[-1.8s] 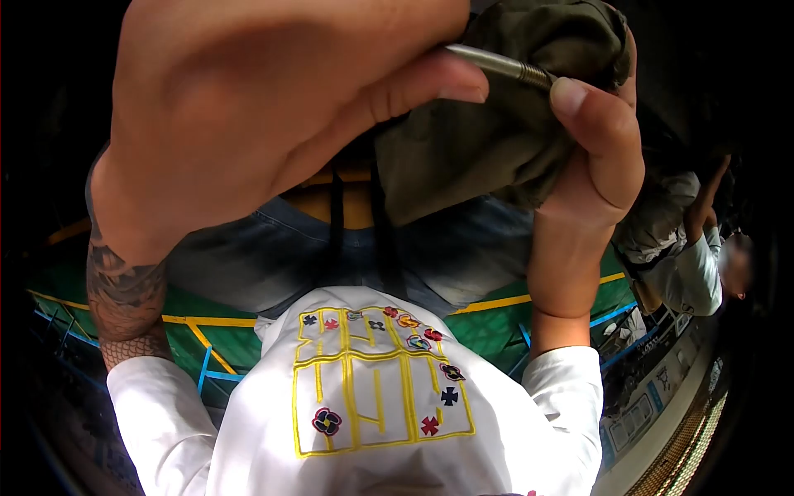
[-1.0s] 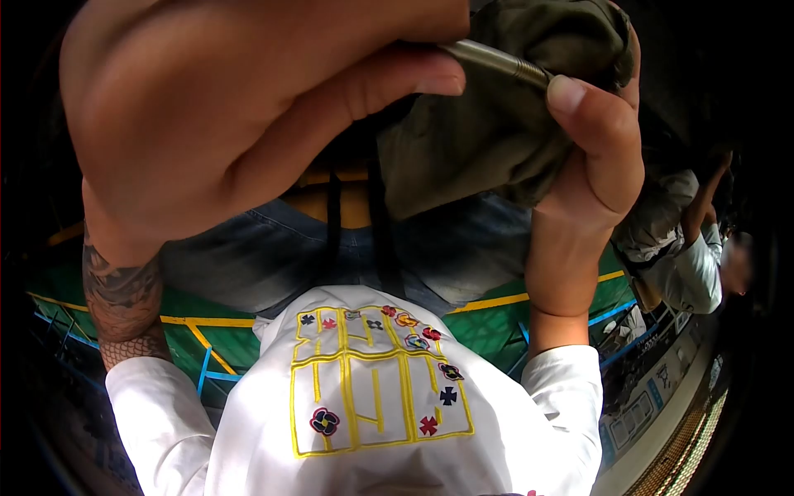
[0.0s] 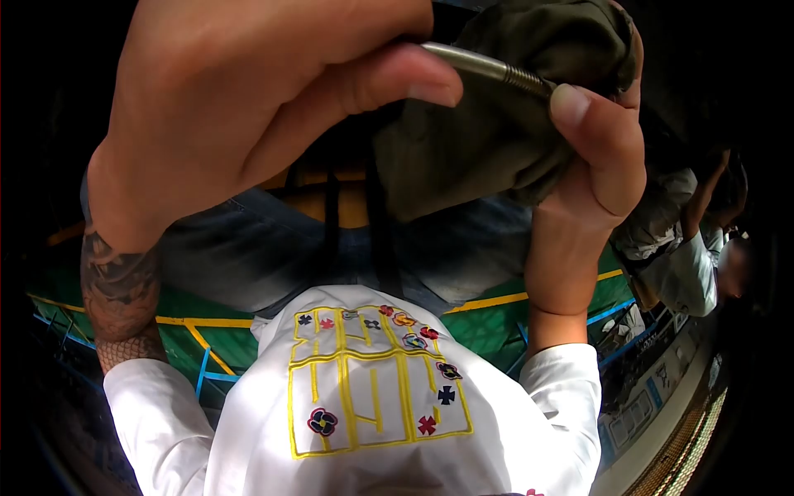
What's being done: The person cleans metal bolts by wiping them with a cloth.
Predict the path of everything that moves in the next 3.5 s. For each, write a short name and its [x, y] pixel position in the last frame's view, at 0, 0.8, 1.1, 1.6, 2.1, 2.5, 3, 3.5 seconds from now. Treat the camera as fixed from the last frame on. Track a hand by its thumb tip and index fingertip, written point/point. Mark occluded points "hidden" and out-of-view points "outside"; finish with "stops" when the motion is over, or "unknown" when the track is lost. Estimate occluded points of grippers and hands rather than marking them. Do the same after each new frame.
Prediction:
long threaded steel bolt: [462, 58] [469, 54] [445, 50] [451, 25] [454, 14] [454, 15] [441, 21] [433, 24]
olive green cloth: [502, 118] [495, 116] [498, 111] [497, 102] stops
left hand: [455, 74]/[432, 9] [461, 84]/[427, 11] [458, 89]/[420, 10] [479, 86]/outside [513, 35]/outside [462, 49]/outside [427, 91]/[389, 33] [420, 92]/[389, 33]
right hand: [585, 115]/outside [574, 99]/outside [569, 91]/outside [572, 68]/outside [583, 66]/outside [598, 67]/outside [591, 73]/outside [603, 95]/outside

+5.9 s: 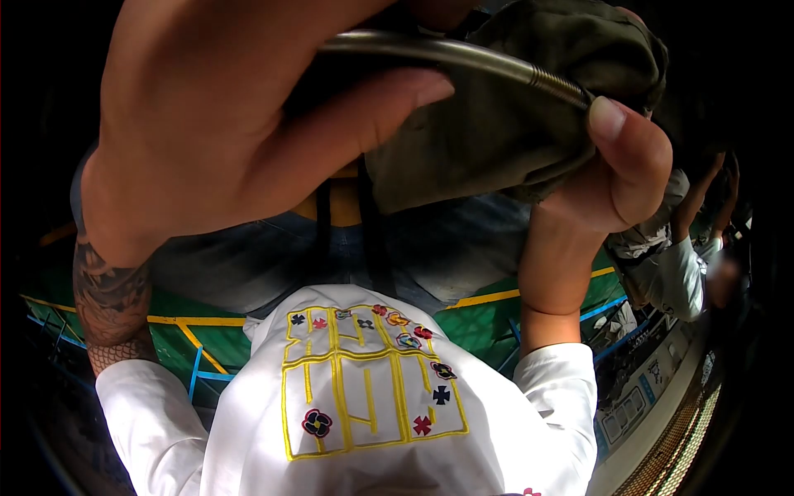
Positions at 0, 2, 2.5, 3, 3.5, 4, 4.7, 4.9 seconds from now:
long threaded steel bolt: [449, 52] [459, 74] [467, 72] [461, 76] [457, 74] [453, 68] [457, 72] [440, 68]
left hand: [416, 89]/[390, 30] [404, 100]/[382, 47] [404, 101]/[382, 48] [400, 102]/[379, 48] [405, 108]/[388, 53] [416, 97]/[401, 47] [415, 100]/[403, 51] [406, 97]/[401, 52]
right hand: [614, 123]/[618, 67] [623, 138]/[594, 31] [623, 137]/[598, 29] [616, 134]/[596, 29] [613, 129]/[588, 19] [591, 99]/[583, 12] [603, 130]/[581, 25] [614, 142]/[580, 29]

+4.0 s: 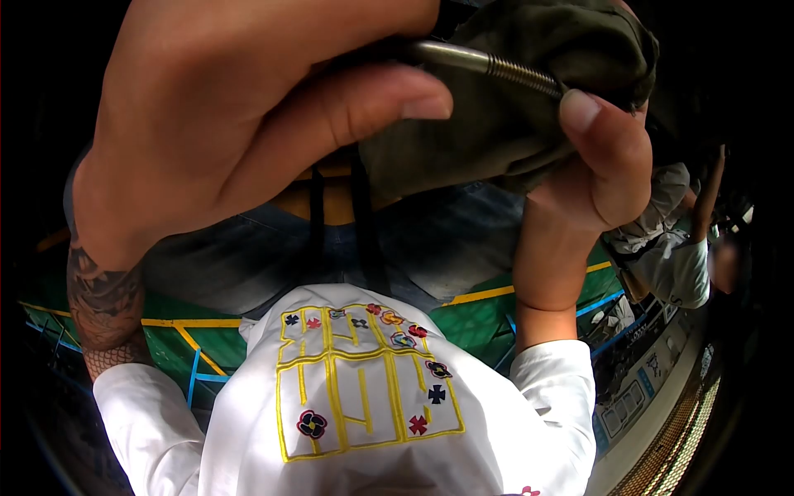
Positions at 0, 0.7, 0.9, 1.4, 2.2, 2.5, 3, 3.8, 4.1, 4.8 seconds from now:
long threaded steel bolt: [440, 53] [445, 58] [427, 54] [428, 56] [433, 62] [434, 64] [456, 44] [440, 40] stops
olive green cloth: [514, 105] [512, 106] [511, 107] [508, 105] [510, 103] [509, 102] [506, 95] [503, 94] [500, 94] [495, 91]
left hand: [402, 84]/[386, 35] [402, 87]/[388, 38] [392, 85]/[386, 40] [388, 77]/[382, 34] [369, 76]/[369, 36] [371, 74]/[374, 37] [383, 70]/[376, 44] [389, 56]/[375, 33] [386, 56]/[366, 35] [383, 59]/[358, 40]
right hand: [587, 84]/outside [599, 118]/[574, 12] [611, 130]/[573, 14] [608, 122]/[571, 13] [612, 121]/[575, 8] [617, 118]/[579, 11] [628, 103]/[596, 27] [627, 86]/[617, 75] [625, 90]/[612, 80] [632, 93]/[588, 9]

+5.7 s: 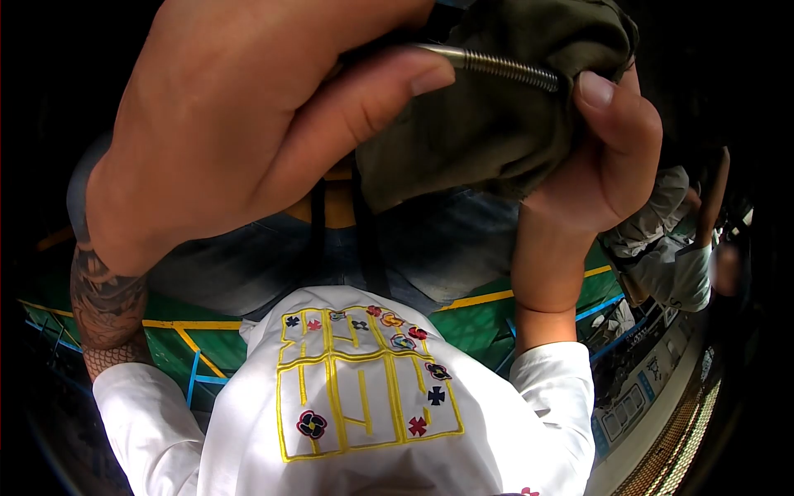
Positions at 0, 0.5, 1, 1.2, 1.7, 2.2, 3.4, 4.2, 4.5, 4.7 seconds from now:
long threaded steel bolt: [449, 55] [461, 61] [463, 66] [463, 57] [445, 57] [443, 49] [445, 40] [470, 41] [465, 41] [448, 35]
left hand: [402, 74]/[365, 57] [390, 73]/[351, 63] [397, 72]/[345, 63] [397, 72]/[345, 65] [414, 66]/[362, 59] [413, 65]/[361, 58] [409, 69]/[367, 64] [410, 63]/[372, 56] [409, 65]/[378, 57] [412, 63]/[380, 54]
right hand: [624, 106]/[565, 10] [604, 114]/[605, 91] [622, 97]/[597, 25] [599, 99]/[615, 80] [602, 102]/[608, 90] [595, 98]/[602, 83] [597, 85]/[592, 44] [606, 84]/[586, 16] [610, 82]/[584, 21] [616, 89]/[593, 23]

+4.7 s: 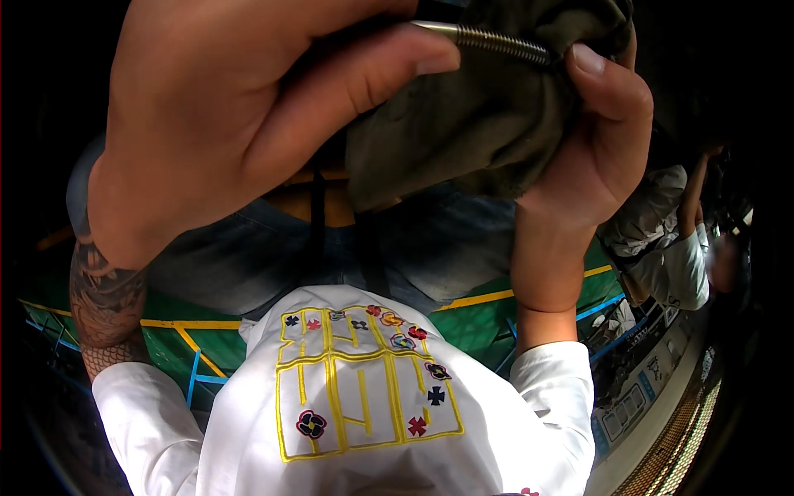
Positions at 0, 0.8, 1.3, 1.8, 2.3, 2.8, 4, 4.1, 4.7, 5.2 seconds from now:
long threaded steel bolt: [440, 31] [405, 33] [416, 41] [440, 42] [480, 60] [484, 57] [495, 54] [499, 55] [459, 29] [452, 22]
olive green cloth: [491, 97] [486, 95] [494, 105] [499, 105] [501, 105] [493, 104] [493, 105] [495, 104] [505, 107] [490, 100]
left hand: [405, 59]/[373, 51] [395, 53]/[369, 43] [384, 68]/[364, 50] [380, 63]/[362, 45] [388, 70]/[365, 53] [410, 57]/[391, 38] [413, 37]/[391, 22] [412, 36]/[393, 20] [372, 25]/[359, 12] [359, 28]/[347, 16]
right hand: [612, 84]/[589, 18] [613, 77]/outside [599, 87]/[590, 48] [599, 93]/[587, 38] [611, 95]/[583, 19] [609, 98]/[582, 15] [606, 98]/[597, 40] [608, 92]/[605, 42] [588, 103]/[613, 81] [600, 91]/[602, 68]

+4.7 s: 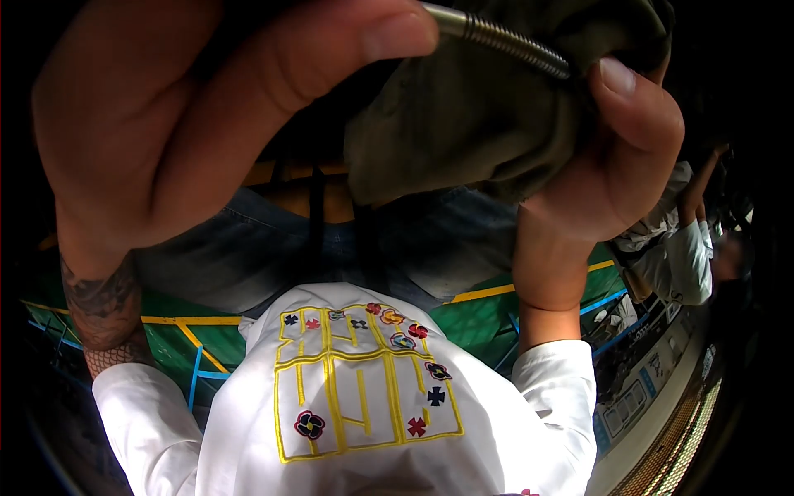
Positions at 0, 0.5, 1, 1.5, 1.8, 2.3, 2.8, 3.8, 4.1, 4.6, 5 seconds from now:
long threaded steel bolt: [449, 20] [441, 13] outside [429, 33] [411, 36] [404, 29] hidden hidden hidden hidden hidden
olive green cloth: [502, 102] [487, 95] [496, 90] [501, 57] [499, 29] [496, 15] [503, 45] [485, 9] [509, 0] [550, 0] [655, 50]
left hand: [353, 18]/[342, 6] [340, 22]/[330, 11] outside [277, 41]/[343, 6] [251, 55]/[319, 12] [268, 46]/outside unknown
right hand: [590, 98]/[616, 75] [603, 86]/[605, 62] [616, 35]/outside [596, 47]/[591, 12] [603, 19]/outside [608, 24]/outside [512, 14]/[505, 34] [482, 30]/[481, 40] [506, 24]/[504, 30] [546, 18]/[550, 40] [647, 79]/[640, 87]

